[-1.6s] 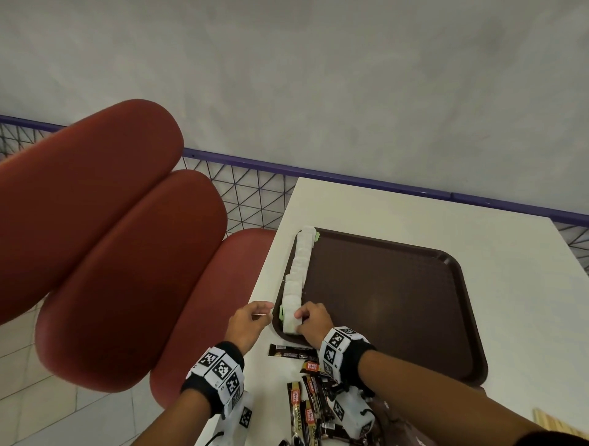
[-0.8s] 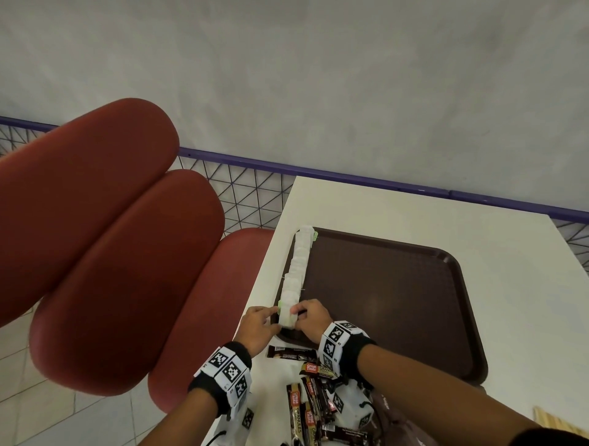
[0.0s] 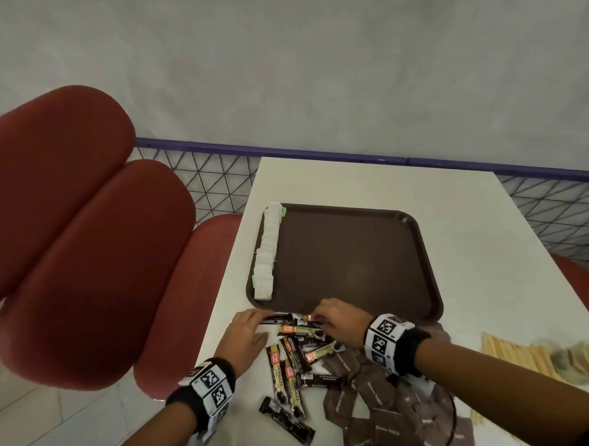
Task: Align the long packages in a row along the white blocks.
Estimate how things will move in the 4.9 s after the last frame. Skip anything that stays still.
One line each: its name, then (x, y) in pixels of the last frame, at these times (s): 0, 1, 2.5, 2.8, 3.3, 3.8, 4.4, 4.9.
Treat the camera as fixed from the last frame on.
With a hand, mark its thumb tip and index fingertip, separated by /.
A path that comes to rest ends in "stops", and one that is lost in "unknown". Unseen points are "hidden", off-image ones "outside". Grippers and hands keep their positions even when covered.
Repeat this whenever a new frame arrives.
bunch of dark stick packets: (298, 334) (296, 343) (302, 274) (267, 273) (282, 272) (283, 277) (263, 279) (240, 272)
gold and red stick packet: hidden hidden hidden hidden hidden (296, 252) (322, 236) (317, 234)
left hand: (267, 329)/(272, 308) (274, 350)/(274, 314) (277, 273)/(280, 282) (282, 259)/(276, 268) (289, 265)/(289, 265) (291, 263)/(295, 270) (278, 259)/(276, 262) (253, 245)/(253, 255)
right hand: (322, 320)/(310, 313) (319, 358)/(303, 313) (292, 283)/(294, 274) (272, 286)/(275, 280) (275, 296)/(294, 265) (302, 273)/(305, 267) (317, 249)/(325, 244) (321, 247)/(325, 244)

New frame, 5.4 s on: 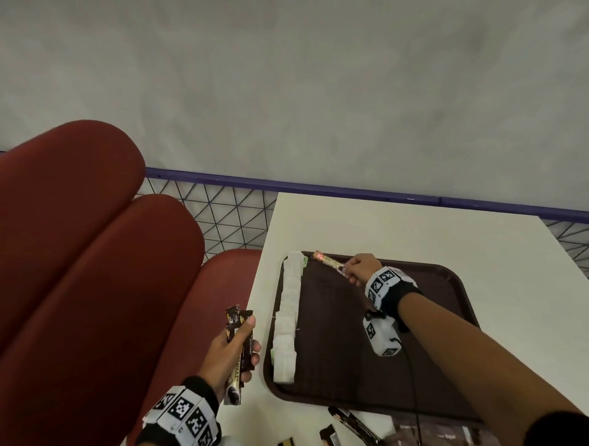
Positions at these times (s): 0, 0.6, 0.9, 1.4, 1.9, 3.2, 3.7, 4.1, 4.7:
bunch of dark stick packets: (237, 349) (232, 347) (242, 345) (270, 332) (272, 327) (242, 341) (250, 338) (270, 335) (261, 333)
gold and red stick packet: hidden hidden hidden hidden (293, 356) (322, 274) stops
gold and red stick packet: hidden hidden hidden hidden hidden hidden hidden (283, 327) (309, 322)
left hand: (255, 317)/(255, 326) (250, 316)/(251, 323) (260, 316)/(259, 323) (283, 307)/(276, 310) (280, 303)/(275, 305) (254, 328)/(254, 321) (263, 328)/(265, 324) (279, 325)/(280, 318) (274, 312)/(276, 316)
right hand: (347, 272)/(346, 272) (338, 267)/(342, 270) (347, 268)/(348, 263) (299, 335)/(307, 329) (299, 378)/(305, 372) (337, 274)/(340, 275) (337, 271)/(345, 271) (295, 309)/(290, 320) (307, 327)/(302, 312)

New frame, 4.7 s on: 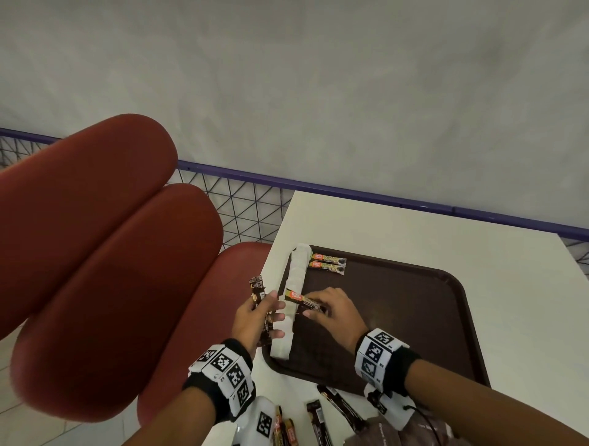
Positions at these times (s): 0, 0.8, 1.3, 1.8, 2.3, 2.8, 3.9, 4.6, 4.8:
bunch of dark stick packets: (262, 308) (263, 304) (243, 317) (240, 319) (238, 319) (240, 317) (276, 308) (261, 306) (255, 306)
gold and red stick packet: (305, 301) (301, 302) (327, 276) (324, 280) (322, 280) (325, 273) stops
gold and red stick packet: hidden hidden hidden hidden hidden hidden (291, 319) (297, 315) (309, 299)
left hand: (275, 291)/(277, 295) (282, 298)/(277, 297) (256, 296)/(256, 307) (248, 308)/(253, 308) (245, 309)/(252, 306) (252, 308)/(254, 309) (287, 296)/(287, 306) (276, 307)/(276, 308) (264, 307)/(268, 303)
right hand: (304, 308)/(302, 295) (318, 303)/(315, 305) (337, 278)/(341, 287) (337, 279)/(345, 276) (332, 280)/(338, 278) (335, 278)/(343, 277) (286, 333)/(293, 319) (314, 315)/(311, 314) (328, 302)/(325, 301)

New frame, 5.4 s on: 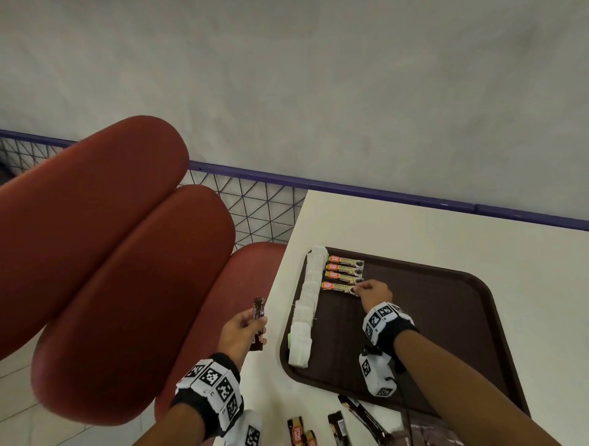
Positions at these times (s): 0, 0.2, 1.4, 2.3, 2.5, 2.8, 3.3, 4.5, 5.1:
bunch of dark stick packets: (338, 428) (338, 428) (338, 428) (338, 428) (338, 428) (338, 428) (338, 428) outside outside
gold and red stick packet: (258, 324) (260, 321) (295, 320) (340, 295) (339, 293) (339, 295) stops
left hand: (265, 319)/(263, 312) (267, 319)/(267, 312) (289, 314)/(299, 318) (259, 334)/(261, 330) (258, 336)/(261, 336) (261, 339)/(263, 340) (285, 408)/(288, 402) outside/(300, 426) outside
right hand: (356, 288)/(355, 288) (357, 285)/(356, 287) (316, 309)/(307, 305) (361, 299)/(358, 300) (360, 295)/(358, 299) (360, 298)/(360, 298) (364, 349)/(359, 343) outside/(343, 398) outside/(326, 418)

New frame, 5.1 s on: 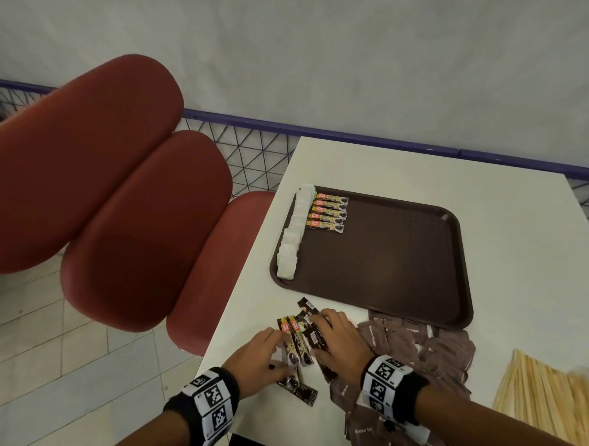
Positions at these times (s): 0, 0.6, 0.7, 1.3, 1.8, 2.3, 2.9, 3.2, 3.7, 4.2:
bunch of dark stick packets: (302, 345) (295, 338) (294, 338) (290, 324) (285, 312) (319, 275) (312, 286) (310, 283) (307, 293) (305, 296)
left hand: (298, 364)/(295, 333) (286, 354)/(285, 323) (287, 350)/(287, 323) (287, 334)/(290, 311) (263, 312)/(263, 313) (294, 278)/(296, 295) (304, 268)/(307, 279) (298, 270)/(307, 277) (303, 285)/(312, 284) (309, 289)/(313, 282)
right hand: (308, 346)/(306, 311) (284, 360)/(298, 314) (282, 368)/(298, 318) (292, 348)/(292, 297) (304, 334)/(293, 300) (305, 285)/(309, 265) (299, 280)/(297, 275) (295, 286)/(298, 270) (292, 310)/(299, 272) (293, 316)/(293, 285)

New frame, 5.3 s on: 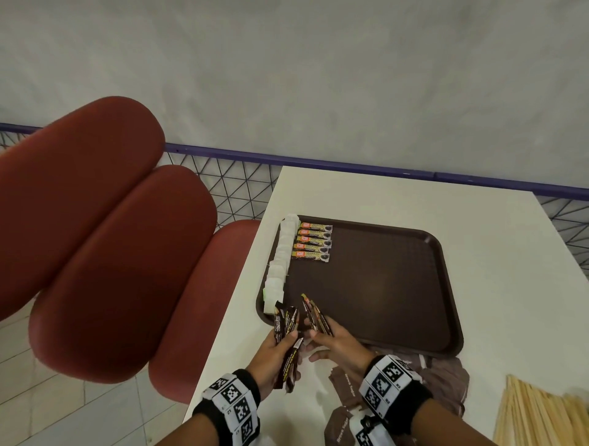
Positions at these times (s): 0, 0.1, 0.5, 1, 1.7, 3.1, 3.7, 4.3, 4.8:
bunch of dark stick packets: (291, 340) (288, 341) (279, 344) (281, 339) (264, 331) (246, 336) (257, 335) (265, 338) (258, 348)
gold and red stick packet: hidden hidden hidden hidden (312, 299) (308, 263) stops
gold and red stick packet: hidden hidden hidden hidden (275, 329) (257, 337) (268, 335) (286, 329) (313, 284)
left hand: (298, 331)/(303, 329) (295, 329)/(299, 332) (280, 325)/(291, 327) (272, 319)/(286, 325) (270, 314)/(269, 312) (253, 322)/(250, 317) (265, 319)/(263, 314) (276, 327)/(274, 323) (269, 337)/(267, 335)
right hand: (307, 332)/(302, 323) (310, 329)/(306, 321) (298, 347)/(301, 341) (285, 351)/(299, 340) (325, 308)/(326, 298) (315, 263)/(337, 263) (283, 291)/(291, 292) (293, 350)/(301, 339) (326, 288)/(326, 284)

